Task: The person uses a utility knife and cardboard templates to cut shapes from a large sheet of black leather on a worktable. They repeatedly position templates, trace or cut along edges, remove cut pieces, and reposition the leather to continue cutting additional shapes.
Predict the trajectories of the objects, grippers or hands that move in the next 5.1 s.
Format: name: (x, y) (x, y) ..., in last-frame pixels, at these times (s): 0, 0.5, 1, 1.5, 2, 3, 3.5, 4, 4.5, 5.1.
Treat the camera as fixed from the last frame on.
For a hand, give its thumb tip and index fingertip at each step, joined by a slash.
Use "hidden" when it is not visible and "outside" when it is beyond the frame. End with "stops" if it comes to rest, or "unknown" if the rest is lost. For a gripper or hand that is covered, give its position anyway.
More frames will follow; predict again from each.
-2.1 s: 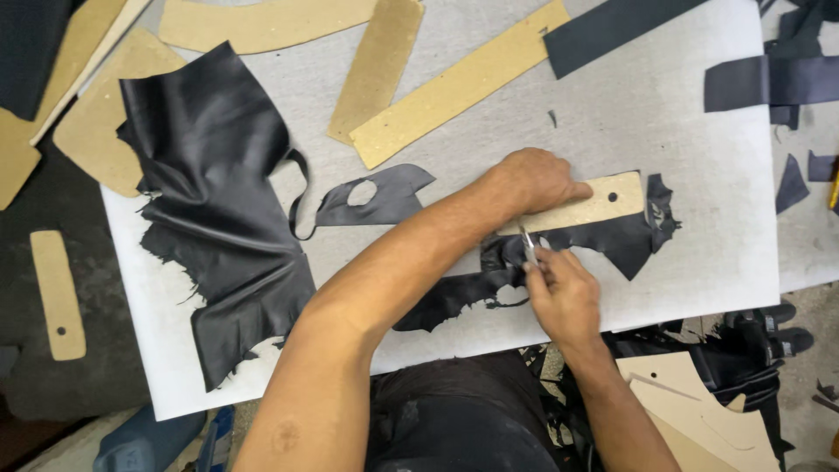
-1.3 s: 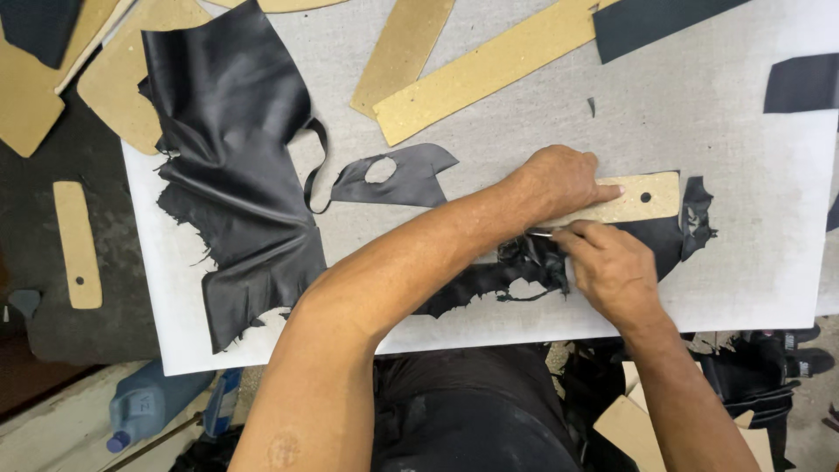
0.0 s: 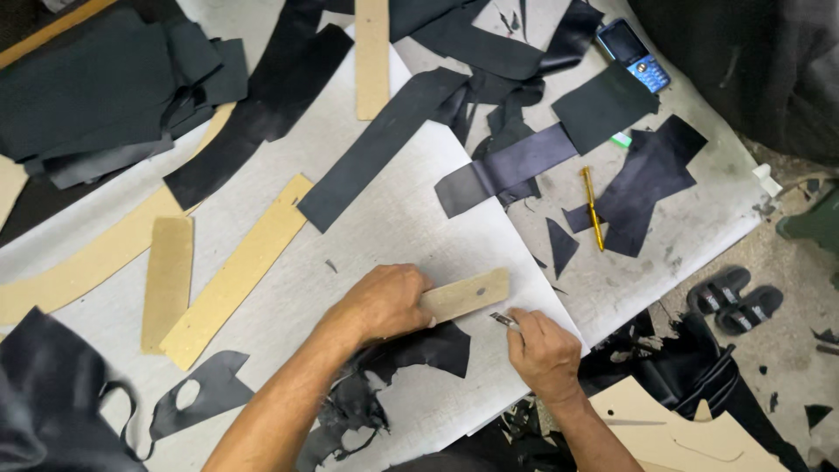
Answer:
metal utility knife: (506, 321) (503, 322) (528, 297) (394, 461) (262, 317) outside (503, 377) (470, 346) (432, 311) (414, 399)
short cardboard template with hole: (452, 300) (467, 246) hidden hidden hidden hidden hidden hidden hidden hidden
large black leather sheet: (52, 406) (52, 406) (52, 406) (118, 414) (95, 437) outside outside outside outside (197, 468)
left hand: (419, 322)/(411, 304) (452, 281)/(443, 255) (312, 414)/(292, 390) outside outside outside outside outside (133, 458)/(71, 449) outside
right hand: (517, 324)/(515, 311) (515, 323)/(513, 312) (531, 304)/(532, 298) (399, 448)/(402, 427) (276, 323)/(294, 305) outside/(110, 459) (497, 381)/(502, 368) (520, 428)/(514, 409) (433, 304)/(427, 281) (411, 394)/(429, 390)

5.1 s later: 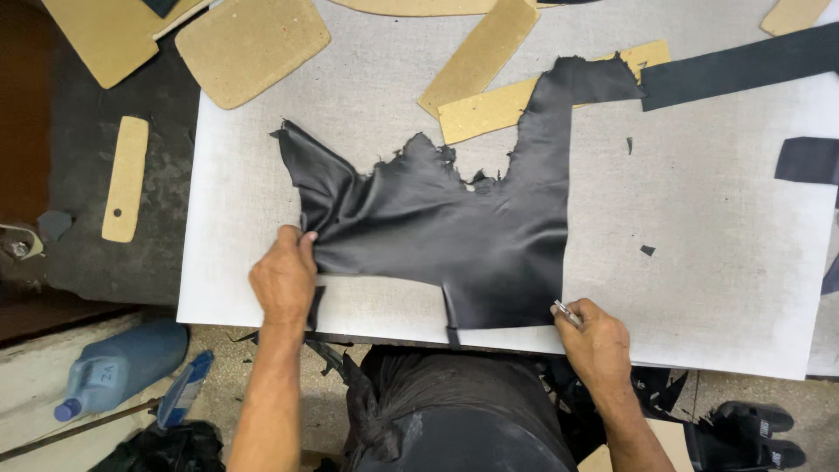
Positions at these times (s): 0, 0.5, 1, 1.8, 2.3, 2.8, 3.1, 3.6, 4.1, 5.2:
metal utility knife: (568, 313) (669, 218) (662, 226) (668, 238) (668, 238) (668, 238) (668, 238) (672, 217) (676, 240) (665, 224)
large black leather sheet: (452, 233) (408, 219) stops
long yellow cardboard template: (531, 98) (531, 98) (531, 98) (431, 11) (545, 228) (544, 228) (543, 208) stops
left hand: (320, 233)/(304, 241) (546, 294)/(539, 224) (536, 225)/(556, 162) (438, 103)/(437, 82) (541, 257)/(525, 202) (551, 253)/(540, 161) (542, 247)/(541, 143) (545, 253)/(547, 147) (535, 219)/(541, 141) (537, 238)/(537, 143)
right hand: (556, 309)/(566, 317) (622, 242)/(662, 224) (610, 251)/(644, 235) (607, 246)/(640, 232) (610, 239)/(641, 224) (609, 241)/(641, 227) (610, 241)/(641, 226) (639, 255)/(649, 244) (543, 326)/(546, 312) (654, 252)/(669, 233)

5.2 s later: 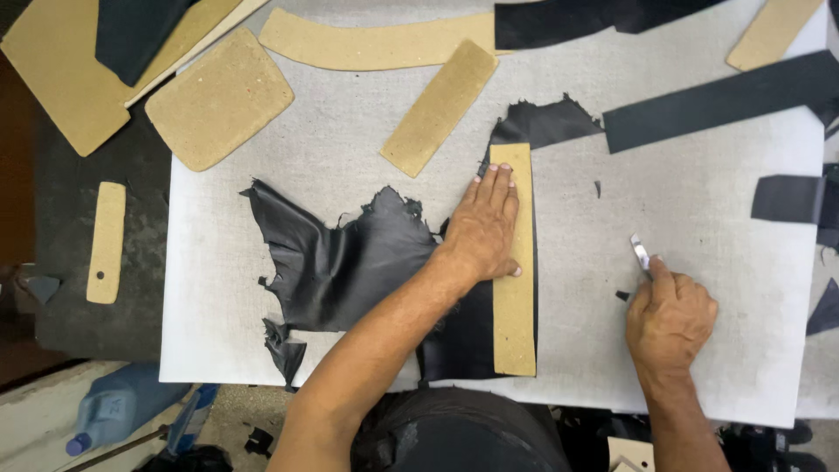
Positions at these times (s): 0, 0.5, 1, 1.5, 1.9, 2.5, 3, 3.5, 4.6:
metal utility knife: (644, 260) (531, 139) (510, 151) (551, 164) (546, 203) (544, 351) (534, 384) (524, 414) hidden
long yellow cardboard template: (514, 260) (514, 260) (514, 260) (514, 260) (514, 260) (514, 260) (514, 260) (514, 260) (475, 208)
left hand: (516, 276)/(511, 181) (541, 252)/(531, 203) (516, 254)/(518, 187) (514, 288)/(520, 182) (514, 287)/(520, 175) (545, 220)/(541, 183) (546, 184)/(545, 152) (550, 208)/(554, 182) (481, 303)/(469, 264)
right hand: (637, 284)/(650, 265) (557, 159)/(551, 149) (542, 156)/(526, 148) (555, 176)/(559, 169) (547, 215)/(553, 212) (535, 354)/(545, 345) (505, 168)/(513, 157) (518, 409)/(527, 405) (604, 417)/(597, 401)

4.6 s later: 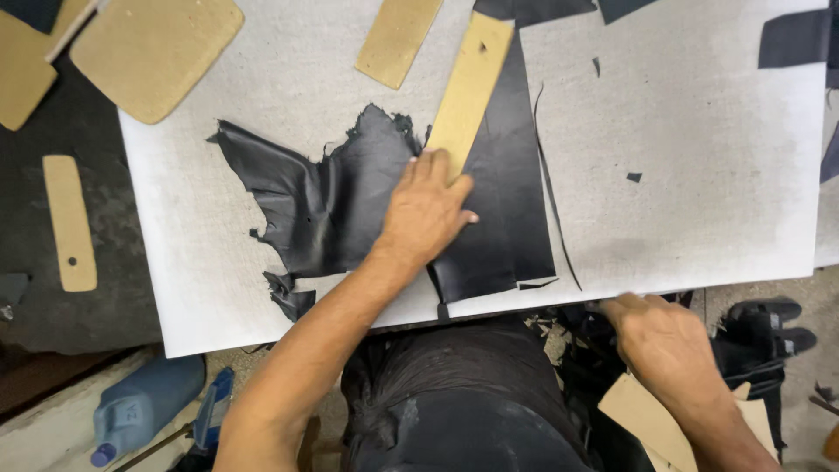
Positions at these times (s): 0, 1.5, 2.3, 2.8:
long yellow cardboard template: (461, 111) (365, 108) stops
long dark leather strip: (625, 8) outside (612, 147) (612, 147)
glossy purplish-black leather strip: (800, 39) (800, 39) (835, 57) (689, 110)
left hand: (482, 221)/(463, 182) (541, 49)/outside (566, 182)/(544, 161) (567, 181)/(577, 164)
right hand: (620, 309)/(610, 296) (603, 51)/(590, 32) (760, 68)/(761, 41) (664, 152)/(667, 112)

